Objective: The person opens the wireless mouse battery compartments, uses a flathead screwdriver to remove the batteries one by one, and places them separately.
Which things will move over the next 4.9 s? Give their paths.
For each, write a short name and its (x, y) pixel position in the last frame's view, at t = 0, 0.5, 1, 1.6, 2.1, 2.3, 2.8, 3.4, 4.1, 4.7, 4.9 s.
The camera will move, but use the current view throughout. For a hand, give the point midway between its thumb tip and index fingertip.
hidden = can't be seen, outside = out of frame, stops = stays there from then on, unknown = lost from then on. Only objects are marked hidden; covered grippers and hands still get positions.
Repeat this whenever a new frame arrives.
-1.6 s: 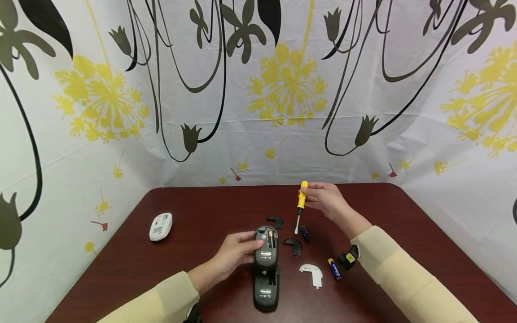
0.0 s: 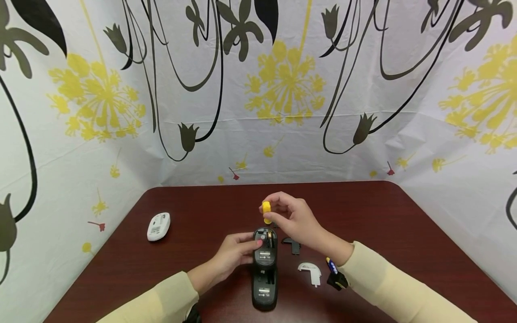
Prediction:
yellow-handled flathead screwdriver: (267, 220) (266, 219) (272, 208) (276, 208) (269, 216) (268, 214) (274, 200) (268, 208) (265, 214) (273, 206) (274, 206)
right hand: (268, 211) (266, 208) (274, 193) (279, 197) (273, 204) (271, 203) (279, 185) (271, 195) (267, 202) (277, 190) (279, 192)

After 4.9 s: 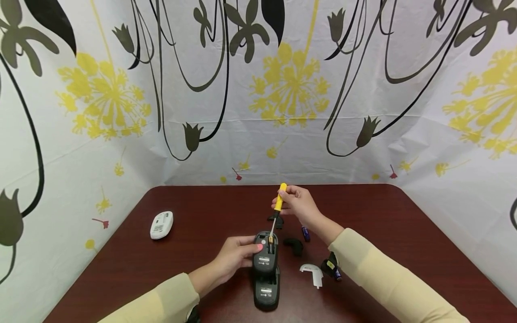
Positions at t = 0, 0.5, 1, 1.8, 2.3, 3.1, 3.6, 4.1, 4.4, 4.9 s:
yellow-handled flathead screwdriver: (278, 206) (279, 208) (273, 212) (271, 214) (278, 209) (280, 215) (279, 219) stops
right hand: (283, 193) (284, 194) (276, 199) (274, 200) (283, 194) (285, 204) (284, 208) (284, 209) stops

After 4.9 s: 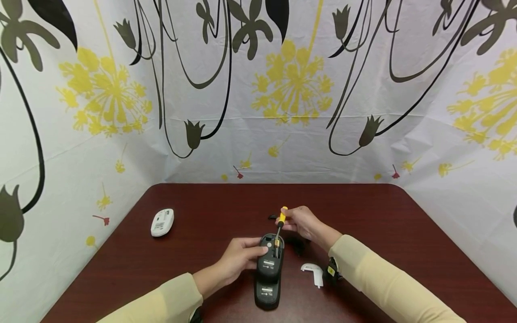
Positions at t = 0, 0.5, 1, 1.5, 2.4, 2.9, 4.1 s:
yellow-handled flathead screwdriver: (281, 222) (283, 219) (290, 202) (311, 197) (343, 207) (342, 216) (339, 226)
right hand: (286, 212) (287, 209) (297, 190) (315, 182) (338, 195) (338, 204) (337, 217)

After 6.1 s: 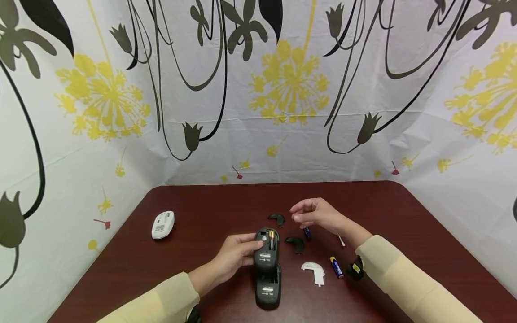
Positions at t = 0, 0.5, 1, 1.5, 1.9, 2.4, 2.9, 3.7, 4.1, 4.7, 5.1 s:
black wireless mouse: (266, 249) (267, 250) (268, 253) (269, 253) (267, 251) (261, 249) (255, 247) (232, 233) (220, 228) (211, 228) (211, 230)
black and gold battery: (271, 240) (273, 242) (274, 244) (275, 243) (278, 223) (310, 211) (337, 217) (357, 235) stops
left hand: (268, 239) (270, 241) (271, 243) (272, 242) (270, 241) (263, 239) (257, 237) (232, 225) (219, 220) (211, 220) (211, 222)
right hand: (297, 216) (280, 233) (278, 239) (278, 236) (284, 215) (309, 203) (338, 211) (361, 230) stops

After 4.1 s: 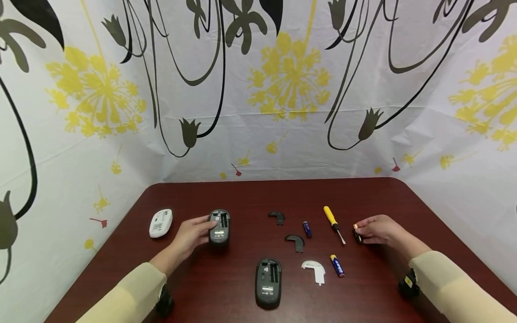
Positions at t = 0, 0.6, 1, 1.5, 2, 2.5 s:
black wireless mouse: (219, 227) (210, 227) (210, 229) (209, 229) (207, 229) hidden
left hand: (218, 219) (210, 219) (210, 221) (208, 223) (206, 224) unknown

